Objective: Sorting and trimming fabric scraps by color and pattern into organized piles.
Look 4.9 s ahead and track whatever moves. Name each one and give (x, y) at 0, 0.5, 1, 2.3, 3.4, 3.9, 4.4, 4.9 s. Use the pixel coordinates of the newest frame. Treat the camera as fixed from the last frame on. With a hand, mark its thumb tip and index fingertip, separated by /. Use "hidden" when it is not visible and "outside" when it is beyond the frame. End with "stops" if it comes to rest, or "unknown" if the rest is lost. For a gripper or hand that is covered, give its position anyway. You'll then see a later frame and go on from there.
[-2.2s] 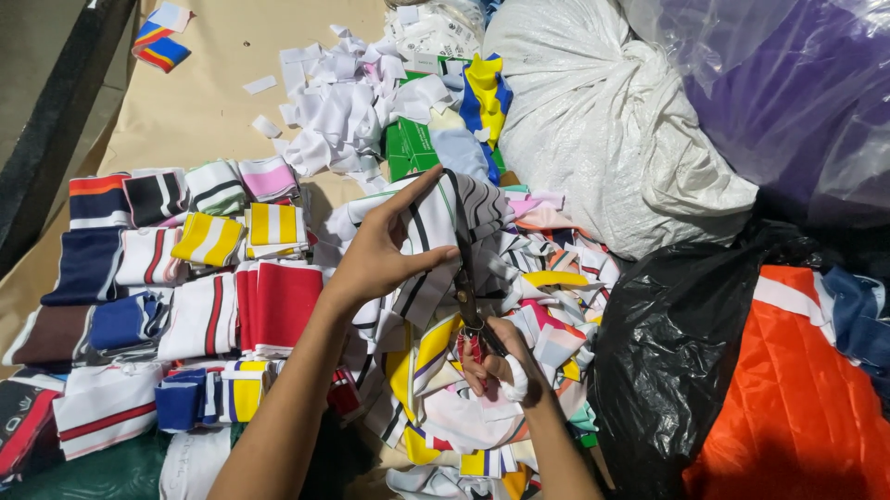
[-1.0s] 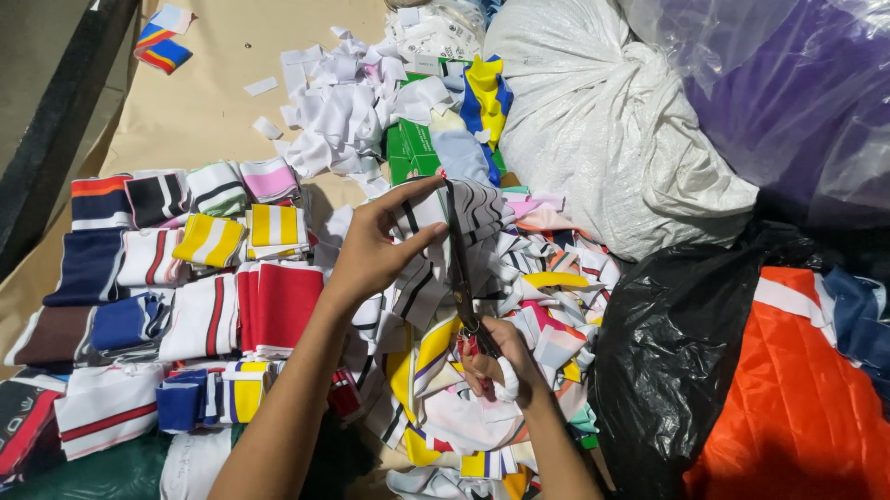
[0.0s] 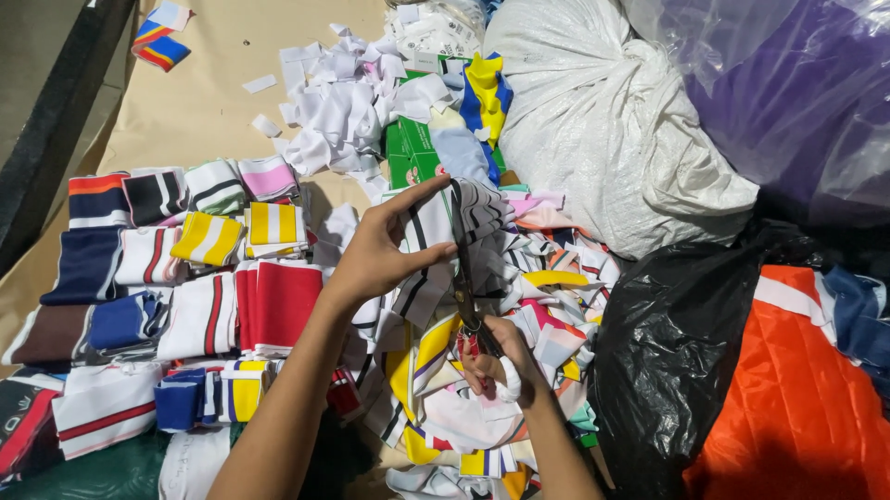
left hand: (454, 251)/(446, 174) (455, 254)/(445, 170) (456, 258)/(445, 170) (449, 236)/(433, 155) (451, 258)/(444, 167) (453, 262)/(445, 167) (452, 249)/(442, 164) (447, 239)/(433, 159)

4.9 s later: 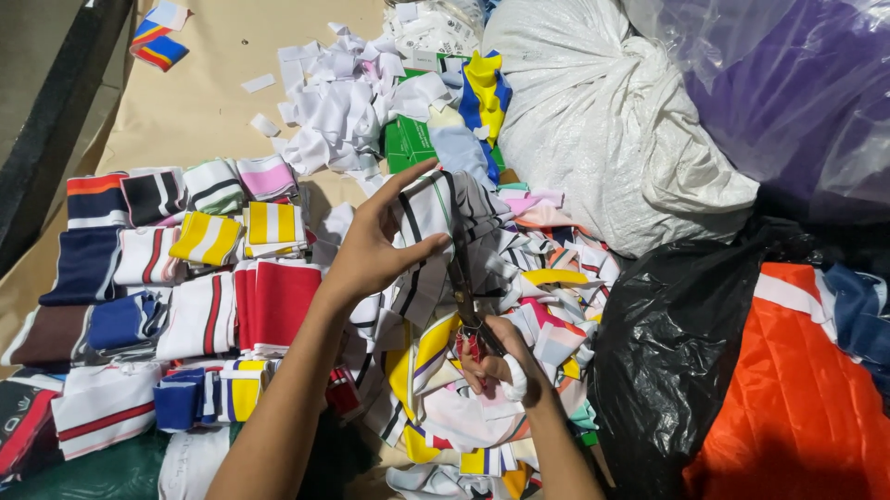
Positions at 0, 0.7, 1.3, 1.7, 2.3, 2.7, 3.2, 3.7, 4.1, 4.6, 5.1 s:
left hand: (445, 238)/(431, 158) (451, 258)/(445, 171) (449, 258)/(441, 171) (451, 261)/(443, 166) (449, 256)/(443, 165) (442, 233)/(426, 157) (451, 252)/(442, 170) stops
right hand: (477, 368)/(464, 361) (473, 371)/(459, 356) (464, 357)/(464, 357) (470, 361)/(461, 352) (460, 354)/(463, 354) (462, 358)/(462, 354) (475, 365)/(464, 358) (474, 363)/(463, 354) (469, 355)/(465, 357) (466, 357)/(464, 355) (458, 353)/(464, 354)

